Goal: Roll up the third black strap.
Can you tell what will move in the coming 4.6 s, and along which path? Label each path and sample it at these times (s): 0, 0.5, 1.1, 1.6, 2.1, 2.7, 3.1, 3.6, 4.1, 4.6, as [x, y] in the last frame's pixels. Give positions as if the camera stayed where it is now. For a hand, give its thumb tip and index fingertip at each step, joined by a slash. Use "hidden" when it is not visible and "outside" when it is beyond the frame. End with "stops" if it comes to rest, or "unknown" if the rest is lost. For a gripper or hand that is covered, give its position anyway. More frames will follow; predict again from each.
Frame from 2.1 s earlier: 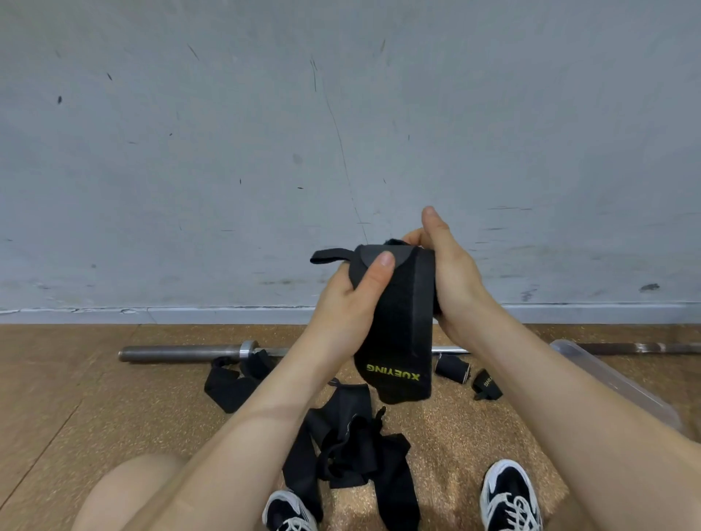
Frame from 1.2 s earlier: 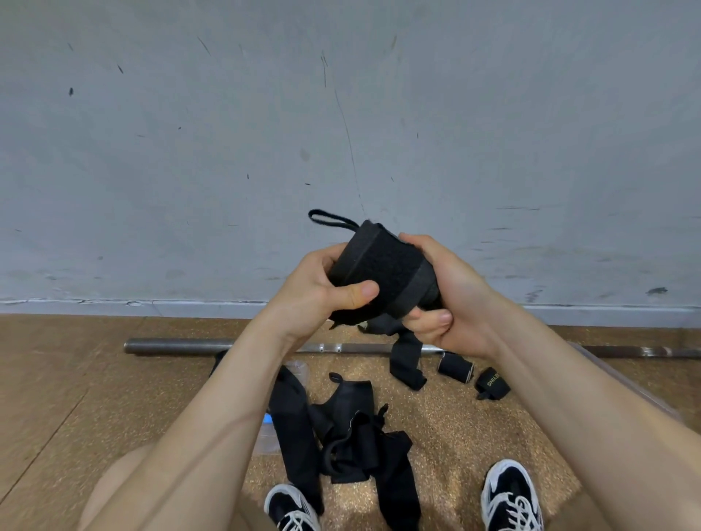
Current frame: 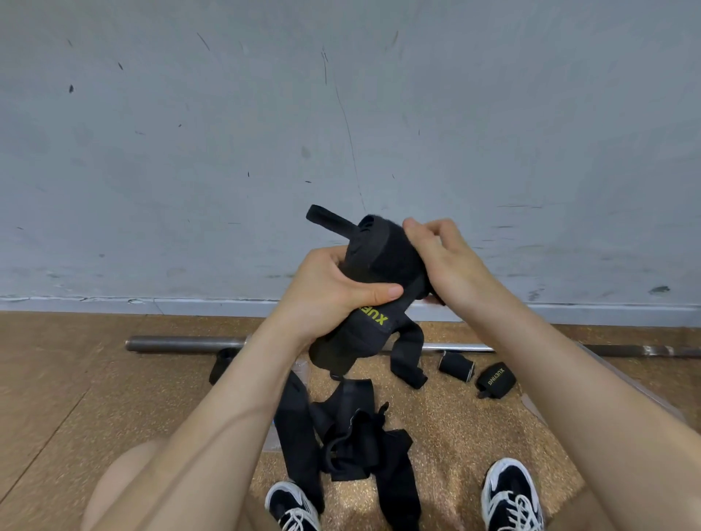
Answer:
black wrist strap with yellow XUEYING logo: [378, 274] [406, 285] [415, 255] [403, 276] [386, 288] [405, 278] [387, 287] [377, 287] [369, 296] [382, 285]
left hand: [403, 291]/[397, 266] [359, 303]/[379, 260] [367, 275]/[370, 268] [330, 296]/[363, 300] [356, 267]/[373, 263] [357, 329]/[380, 328] [373, 284]/[372, 280] [371, 277]/[359, 269] [365, 294]/[374, 264] [370, 239]/[375, 259]
right hand: [403, 219]/[406, 243] [389, 253]/[403, 261] [421, 250]/[417, 225] [404, 289]/[379, 247] [389, 311]/[375, 262] [396, 290]/[389, 264] [389, 298]/[361, 259] [390, 306]/[361, 261] [360, 290]/[366, 264] [363, 308]/[364, 259]

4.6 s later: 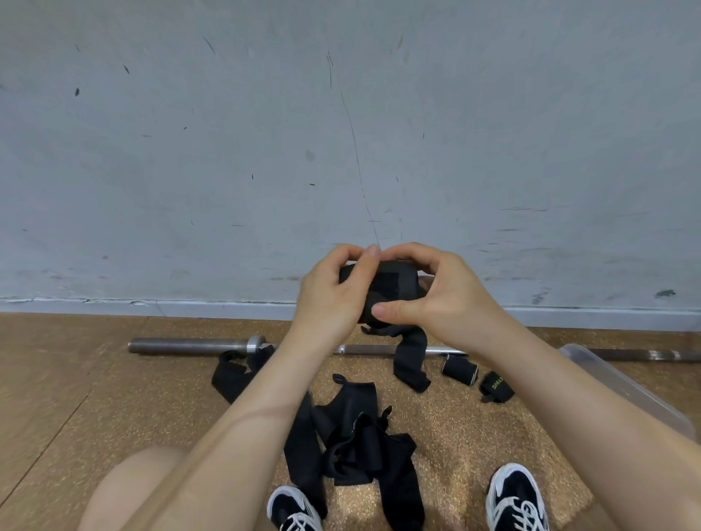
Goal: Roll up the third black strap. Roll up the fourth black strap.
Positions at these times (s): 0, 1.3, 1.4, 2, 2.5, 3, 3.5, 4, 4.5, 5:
black wrist strap with yellow XUEYING logo: [388, 288] [464, 463] [465, 466] [479, 404] [469, 395] stops
black wrist strap with white XTEP logo: [399, 477] [399, 477] [399, 477] [399, 477] [399, 465] [398, 396] [417, 363] [396, 372] [443, 346] [376, 354]
black wrist strap with white XTEP logo and frayed threads: hidden hidden hidden hidden [371, 449] [361, 426] [353, 379] [430, 475] [394, 399] [356, 414]
left hand: [377, 243]/[382, 263] [460, 420]/[472, 452] [459, 429]/[468, 457] [410, 430]/[425, 422] [376, 472]/[369, 434] [336, 391]/[342, 387] [342, 342]/[331, 368] [331, 263]/[322, 307] [412, 352]/[387, 296] [364, 300]/[360, 318]
right hand: [370, 312]/[371, 262] [503, 435]/[499, 430] [504, 437]/[502, 419] [459, 423]/[466, 399] [397, 469]/[406, 453] [419, 402]/[421, 402] [448, 347]/[442, 346] [418, 359]/[423, 368] [448, 307]/[431, 304] [373, 337]/[369, 328]

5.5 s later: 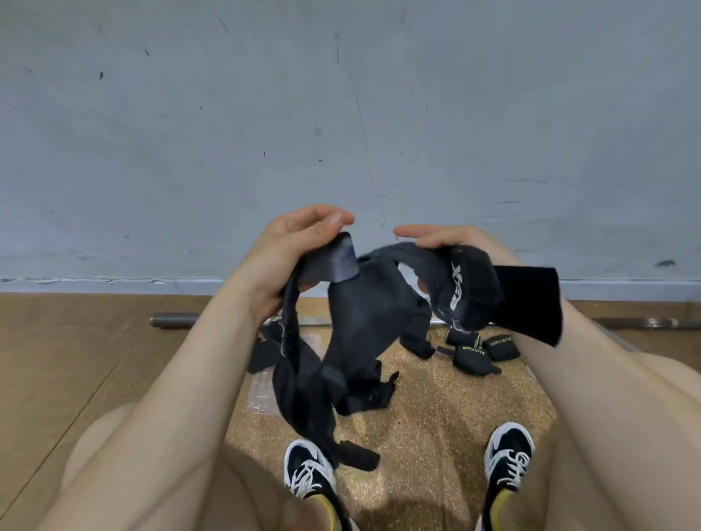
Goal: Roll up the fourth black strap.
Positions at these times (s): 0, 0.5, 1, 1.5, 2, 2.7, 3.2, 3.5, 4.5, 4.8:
black wrist strap with white XTEP logo: [400, 279] [362, 230] [348, 222] [371, 206] [379, 215] [323, 269] [328, 239] [369, 244] [353, 238] [348, 271]
black wrist strap with white XTEP logo and frayed threads: [301, 367] [317, 326] [315, 293] [318, 318] [309, 323] [295, 309] [280, 326] [299, 352] [291, 336] [295, 338]
left hand: [342, 222]/[354, 230] [341, 180]/[349, 195] [342, 189]/[351, 202] [371, 229]/[361, 203] [372, 240]/[378, 250] [239, 199]/[252, 212] [319, 210]/[310, 233] [360, 283]/[364, 298] [353, 267]/[356, 273] [321, 227]/[331, 236]
right hand: [412, 244]/[392, 239] [433, 173]/[385, 193] [340, 202]/[340, 214] [399, 196]/[392, 207] [401, 187]/[383, 198] [360, 327]/[360, 325] [366, 194]/[332, 244] [367, 205]/[360, 207] [370, 207]/[366, 192] [337, 247]/[328, 236]

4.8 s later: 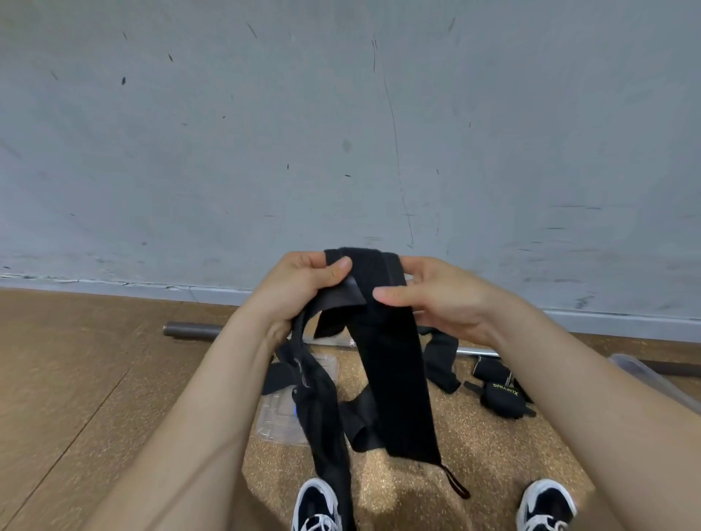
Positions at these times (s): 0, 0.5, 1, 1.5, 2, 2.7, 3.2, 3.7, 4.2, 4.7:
black wrist strap with white XTEP logo: [389, 339] [403, 286] [384, 262] [372, 257] [365, 261] [371, 261] [373, 227] [354, 204] [337, 221] [381, 307]
black wrist strap with white XTEP logo and frayed threads: [315, 400] [305, 373] [365, 359] [356, 340] [347, 347] [363, 357] [391, 339] [401, 348] [386, 394] [461, 433]
left hand: [351, 266]/[362, 275] [348, 255]/[356, 274] [324, 227]/[343, 247] [306, 205]/[315, 225] [303, 206]/[309, 224] [331, 228]/[337, 245] [382, 234]/[385, 235] [370, 212]/[374, 216] [343, 216]/[342, 231] [332, 188]/[271, 199]
right hand: [370, 292]/[359, 275] [410, 238]/[410, 233] [376, 269]/[372, 252] [358, 277]/[347, 255] [354, 287]/[337, 258] [348, 269]/[349, 266] [384, 234]/[387, 241] [385, 233]/[399, 255] [362, 308]/[368, 254] [416, 339]/[390, 327]

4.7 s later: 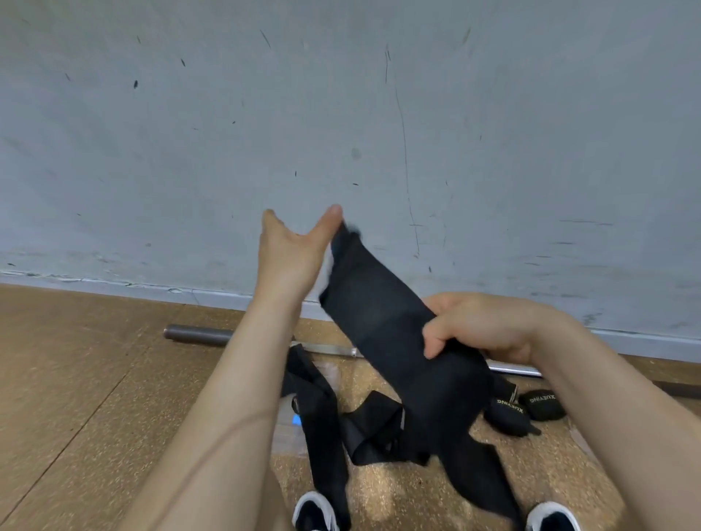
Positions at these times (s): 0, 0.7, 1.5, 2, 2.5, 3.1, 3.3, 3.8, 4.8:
black wrist strap with white XTEP logo: [389, 323] [414, 299] [386, 294] [411, 313] [400, 300] [403, 320] [408, 311] [430, 294] [401, 264]
black wrist strap with white XTEP logo and frayed threads: [471, 460] hidden hidden hidden hidden hidden hidden [517, 395] hidden
left hand: [342, 200]/[279, 208] [420, 260]/[419, 252] [351, 231]/[353, 232] [415, 274]/[417, 282] [394, 274]/[394, 261] [383, 275]/[382, 258] [401, 270]/[398, 266] [371, 331]/[366, 303] [367, 305]/[375, 297]
right hand: [425, 358]/[397, 343] [428, 238]/[408, 234] [378, 292]/[381, 278] [425, 253]/[412, 265] [413, 286]/[400, 233] [402, 289]/[379, 281] [424, 258]/[410, 237] [502, 253]/[480, 235] [357, 319]/[408, 224]

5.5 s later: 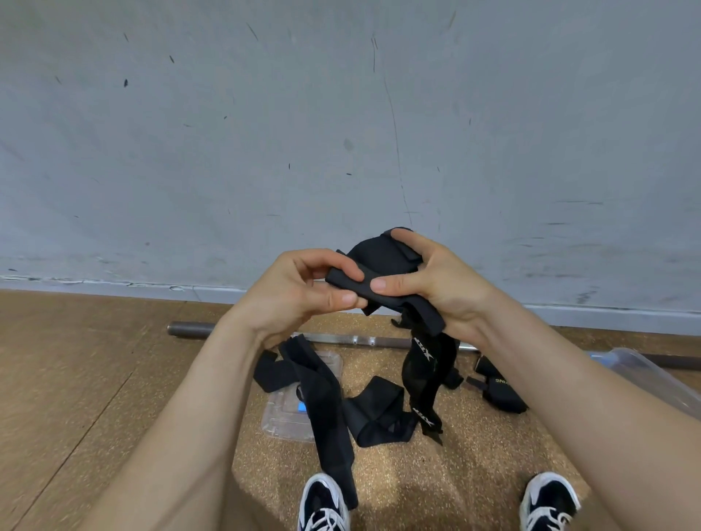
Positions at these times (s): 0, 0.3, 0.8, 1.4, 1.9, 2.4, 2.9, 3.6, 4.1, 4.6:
black wrist strap with white XTEP logo: [383, 268] [382, 263] [384, 257] [386, 264] [388, 258] [394, 261] [391, 261] [389, 256] [396, 257] [386, 260]
black wrist strap with white XTEP logo and frayed threads: [425, 383] [432, 369] [431, 367] [441, 382] [438, 366] [440, 382] [445, 369] [441, 362] [447, 381] [445, 367]
left hand: [363, 314]/[364, 279] [357, 279]/[362, 272] [361, 269]/[358, 264] [361, 263]/[365, 267] [368, 259]/[356, 261] [370, 254]/[370, 240] [373, 253]/[378, 262] [372, 249]/[361, 242] [373, 243]/[378, 236] [376, 248]/[375, 260]
right hand: [370, 294]/[386, 235] [366, 291]/[388, 232] [363, 281]/[392, 226] [380, 279]/[389, 240] [368, 279]/[396, 224] [387, 267]/[404, 232] [392, 278]/[393, 240] [375, 269]/[401, 222] [398, 254]/[411, 227] [393, 272]/[406, 227]

